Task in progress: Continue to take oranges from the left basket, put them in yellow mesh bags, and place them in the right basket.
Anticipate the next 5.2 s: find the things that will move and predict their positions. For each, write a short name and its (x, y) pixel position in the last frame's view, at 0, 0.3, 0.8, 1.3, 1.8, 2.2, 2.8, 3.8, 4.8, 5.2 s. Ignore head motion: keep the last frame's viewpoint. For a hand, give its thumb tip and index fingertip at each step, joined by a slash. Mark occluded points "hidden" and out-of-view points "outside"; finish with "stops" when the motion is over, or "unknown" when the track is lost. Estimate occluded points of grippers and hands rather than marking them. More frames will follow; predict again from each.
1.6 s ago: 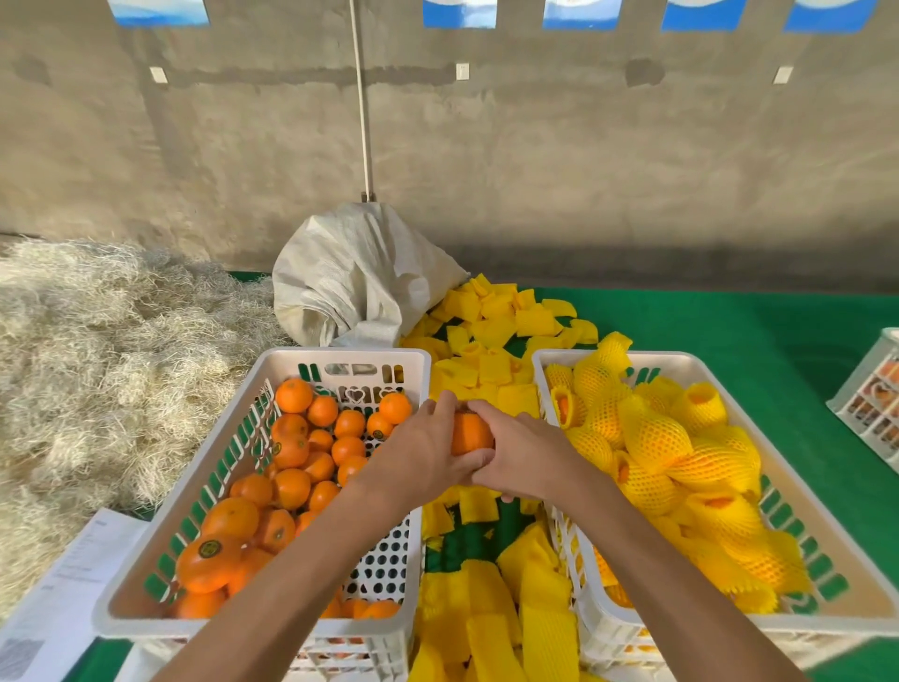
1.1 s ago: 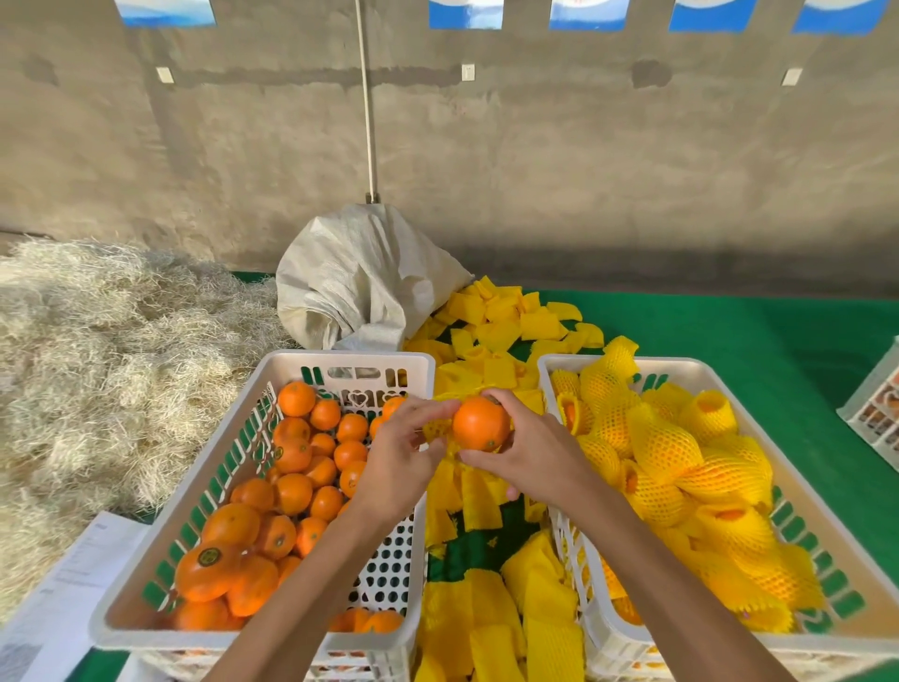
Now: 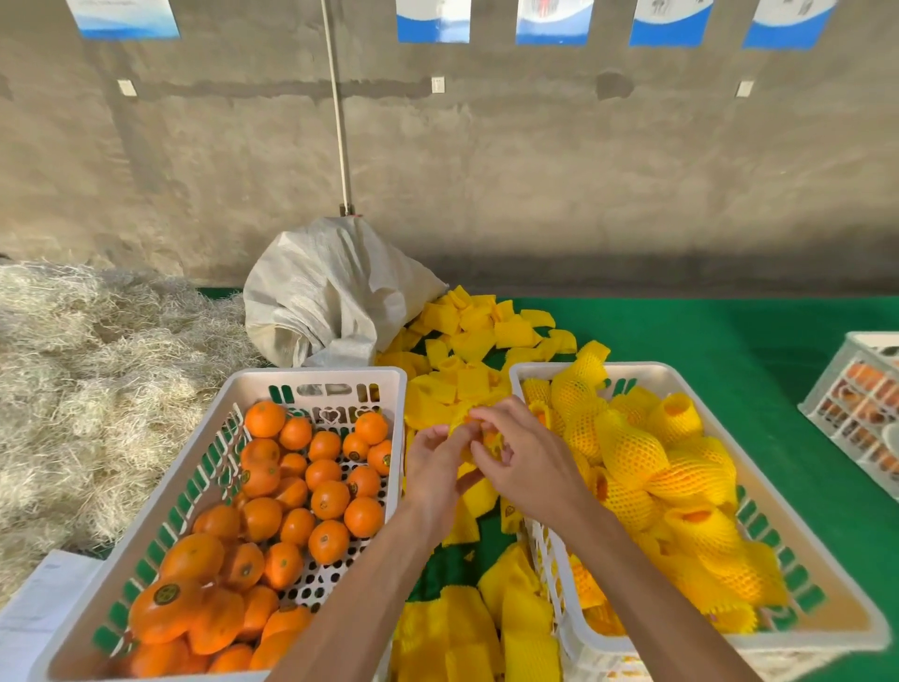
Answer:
orange: (485, 440) (550, 419) (625, 460) (636, 455) stops
yellow mesh sleeve: (478, 439) (554, 419) (621, 453) (633, 450) stops
orange: hidden hidden hidden hidden (362, 652) (365, 650) (386, 471) (441, 487) (469, 512) (469, 518)
yellow mesh sleeve: hidden hidden hidden hidden (427, 642) (431, 651) (431, 479) (472, 517) (454, 557) (442, 527)
left hand: (475, 424)/(460, 428) (540, 415)/(518, 411) (585, 445)/(589, 449) (471, 447)/(465, 439) (349, 625)/(350, 592) (355, 678)/(377, 640) (386, 465)/(403, 461) (437, 465)/(456, 472) (502, 539)/(454, 505) (443, 490)/(451, 469)
right hand: (470, 440)/(469, 414) (541, 441)/(579, 383) (611, 472)/(651, 450) (501, 482)/(517, 461) (449, 615)/(440, 587) (448, 625)/(440, 608) (444, 495)/(457, 493) (462, 537)/(464, 509) (452, 560)/(467, 490) (453, 552)/(462, 487)

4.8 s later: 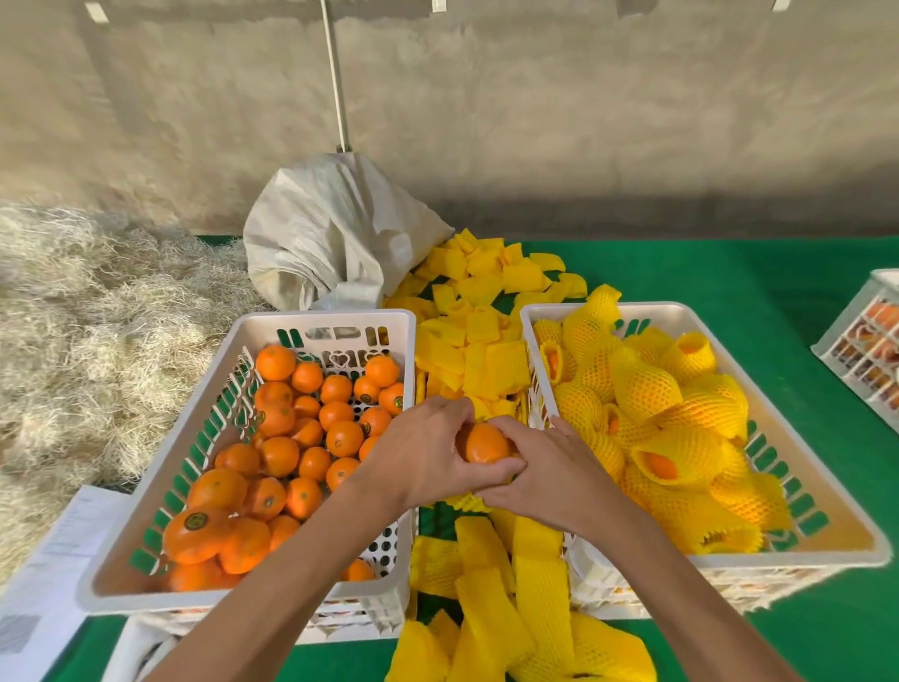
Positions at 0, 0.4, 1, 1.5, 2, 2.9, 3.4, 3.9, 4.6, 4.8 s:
orange: (485, 443) (485, 449) (462, 447) (529, 406) (655, 386) (658, 353) stops
yellow mesh sleeve: (471, 485) (458, 458) (461, 450) (530, 406) (655, 386) (656, 352) stops
orange: hidden hidden hidden hidden hidden (312, 556) (312, 556) (310, 555) (387, 392) (394, 393)
yellow mesh sleeve: hidden hidden hidden hidden hidden (486, 548) (477, 567) (448, 523) (428, 405) (428, 396)
left hand: (519, 467)/(469, 437) (458, 423)/(467, 402) (441, 442)/(472, 398) (517, 372)/(523, 386) (635, 341)/(642, 377) (376, 437)/(366, 431) (344, 548)/(310, 545) (323, 544)/(316, 532) (369, 382)/(388, 394) (373, 381)/(398, 395)
right hand: (469, 487)/(481, 424) (469, 480)/(476, 421) (465, 467)/(453, 442) (567, 412)/(556, 396) (681, 388)/(695, 395) (484, 392)/(478, 392) (476, 547)/(450, 524) (460, 487)/(465, 486) (454, 403)/(443, 393) (432, 410)/(429, 401)

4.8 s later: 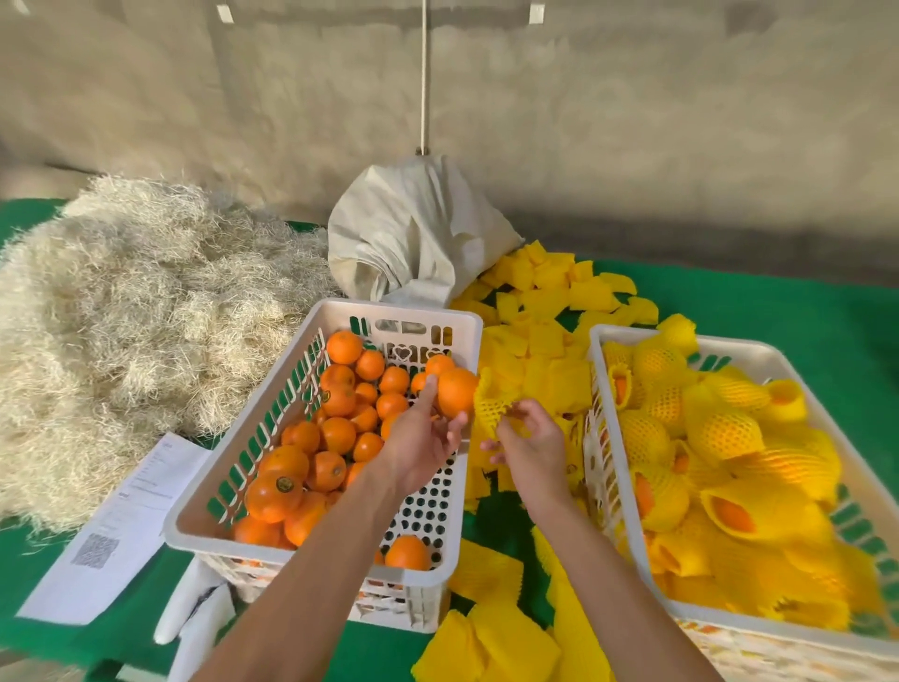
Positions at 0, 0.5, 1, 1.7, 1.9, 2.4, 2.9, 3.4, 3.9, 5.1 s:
orange: (457, 392) (468, 398) (457, 389) (500, 410) (512, 414) (541, 409) (634, 409) (698, 441) stops
yellow mesh sleeve: (496, 401) (508, 393) (523, 410) (509, 408) (513, 412) (542, 409) (637, 409) (696, 443) stops
orange: (407, 554) (407, 554) (407, 554) (407, 554) (407, 554) (407, 554) (407, 554) (407, 554) (407, 554) (483, 406)
left hand: (441, 378)/(460, 396) (449, 376)/(472, 405) (442, 372)/(456, 382) (486, 385)/(496, 395) (480, 376)/(507, 399) (524, 391)/(540, 395) (610, 382)/(607, 384) (648, 412)/(649, 396) (449, 421)/(447, 421) (494, 409)/(469, 390)
right hand: (495, 415)/(493, 406) (518, 423)/(503, 420) (540, 428)/(528, 415) (512, 444)/(512, 396) (516, 441)/(518, 403) (532, 434)/(542, 388) (661, 414)/(668, 440) (725, 424)/(725, 428) (533, 453)/(537, 434) (514, 419)/(513, 415)

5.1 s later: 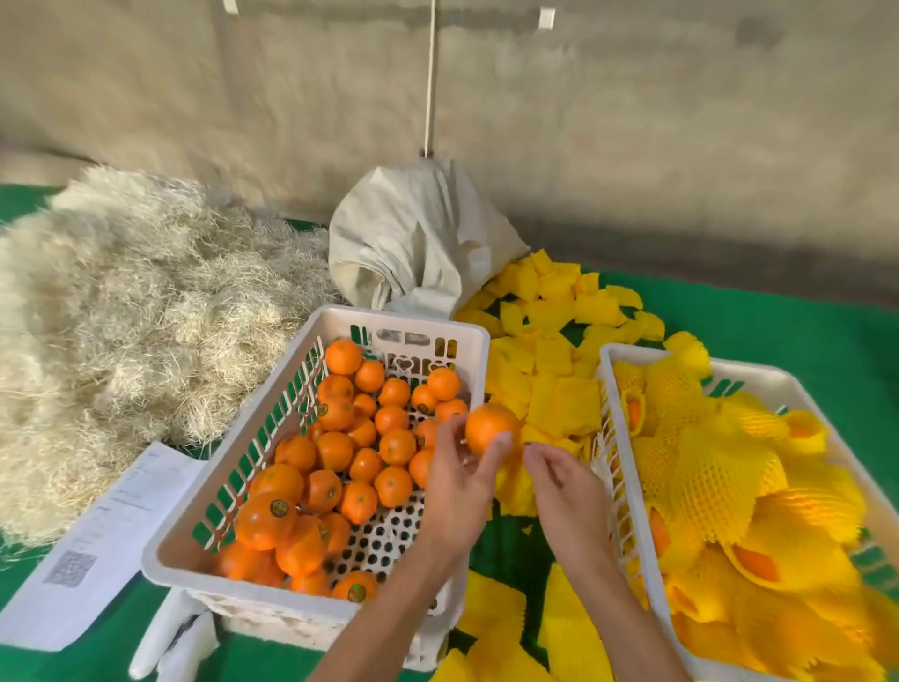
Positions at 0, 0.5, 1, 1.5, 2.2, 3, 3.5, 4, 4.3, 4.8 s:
orange: (492, 429) (489, 431) (488, 436) (506, 449) (494, 448) (502, 454) (556, 495) (626, 515) (699, 545) (752, 560)
yellow mesh sleeve: (523, 471) (531, 466) (547, 457) (556, 468) (552, 481) (543, 506) (564, 507) (624, 514) (695, 544) (747, 558)
left hand: (506, 437)/(479, 413) (502, 427)/(462, 422) (501, 435)/(474, 400) (532, 458)/(499, 410) (525, 455)/(488, 409) (515, 441)/(493, 430) (532, 456)/(554, 459) (629, 550)/(611, 476) (716, 579)/(700, 512) (780, 544)/(739, 496)
right hand: (527, 447)/(526, 442) (528, 475)/(525, 445) (577, 486)/(577, 485) (573, 491)/(582, 479) (566, 516)/(553, 533) (529, 538)/(508, 538) (574, 515)/(541, 497) (621, 510)/(619, 488) (706, 540)/(689, 528) (808, 582)/(764, 568)

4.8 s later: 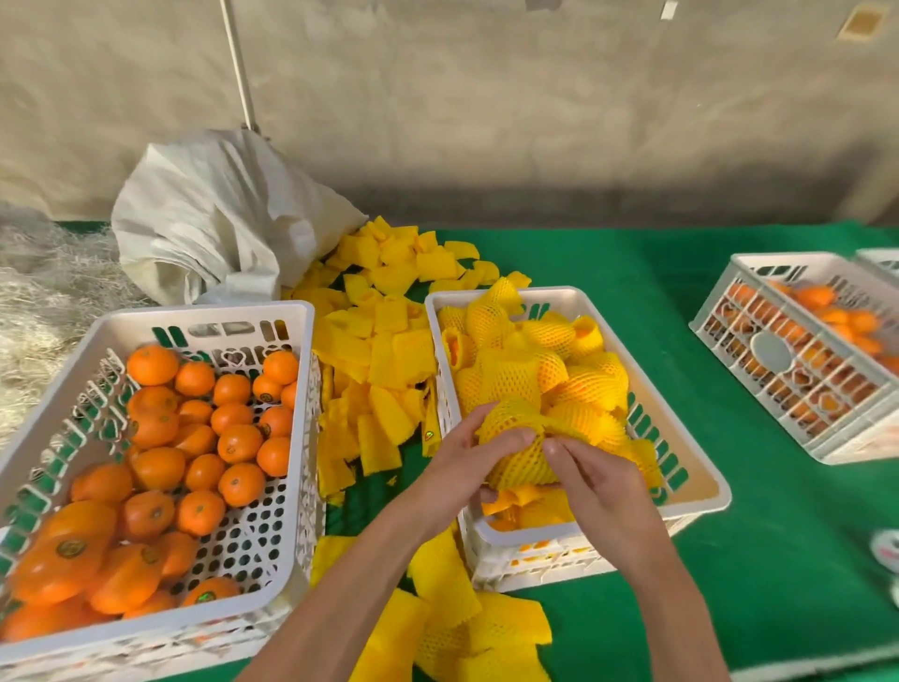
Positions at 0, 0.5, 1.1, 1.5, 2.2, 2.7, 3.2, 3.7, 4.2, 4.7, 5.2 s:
orange: (515, 442) (534, 472) (566, 491) hidden hidden hidden hidden hidden hidden hidden hidden
yellow mesh sleeve: (515, 442) (536, 475) (566, 491) hidden hidden hidden hidden hidden hidden hidden hidden
orange: (58, 567) (58, 567) (58, 567) (58, 567) (62, 542) (345, 424) (363, 404) (356, 399) (357, 402) (373, 402) (394, 411)
yellow mesh sleeve: (332, 557) (332, 557) (332, 557) (332, 557) (331, 484) (394, 411) (395, 433) (379, 431) (387, 426) (391, 429) (392, 413)
left hand: (533, 423)/(513, 395) (554, 455)/(535, 455) (346, 413)/(348, 410) (196, 525)/(190, 493) (112, 519)/(93, 509) (368, 425)/(357, 390) (387, 396)/(372, 380) (377, 391)/(363, 382) (380, 399)/(365, 383) (383, 408)/(364, 386) (391, 402)/(401, 407)
right hand: (553, 445)/(531, 446) (513, 496)/(530, 428) (406, 485)/(402, 467) (350, 561)/(350, 508) (345, 457)/(360, 468) (424, 389)/(425, 402) (423, 413)/(413, 429) (397, 463)/(373, 435) (413, 432)/(393, 417) (383, 462)/(380, 444) (412, 445)/(390, 413)

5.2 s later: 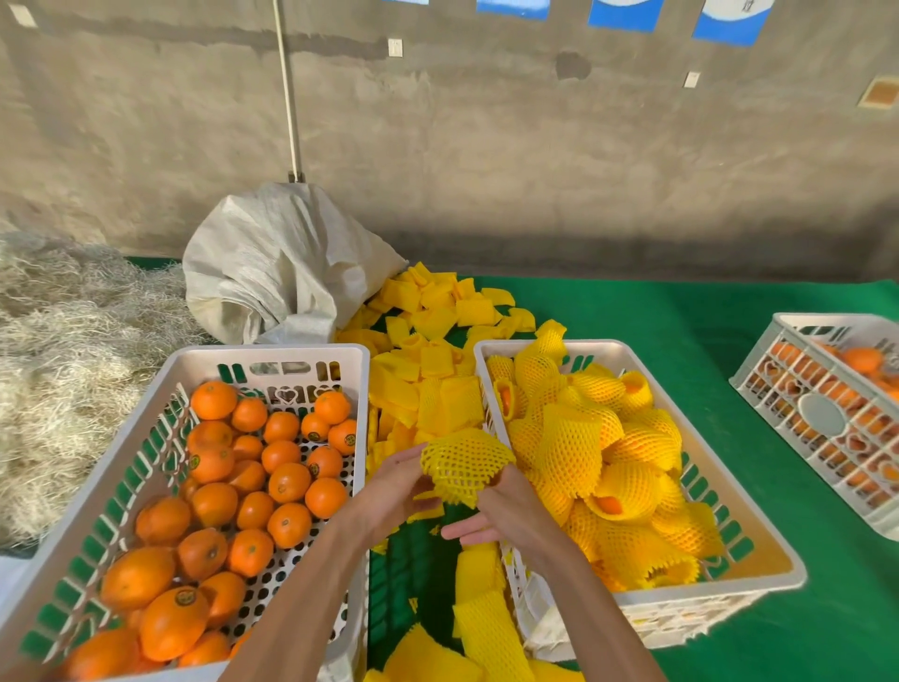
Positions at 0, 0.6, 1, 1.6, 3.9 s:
orange: (464, 463) (473, 463) (452, 398) (589, 318) (550, 364)
yellow mesh sleeve: (465, 465) (473, 463) (445, 396) (586, 318) (552, 362)
orange: (174, 622) (174, 622) (174, 622) (174, 622) (310, 462)
left hand: (454, 452)/(462, 457) (476, 482)/(482, 462) (444, 378)/(444, 388) (527, 316)/(517, 316) (303, 433)/(338, 472)
right hand: (474, 497)/(451, 463) (468, 473)/(454, 464) (457, 411)/(469, 371) (570, 343)/(595, 302) (390, 524)/(388, 519)

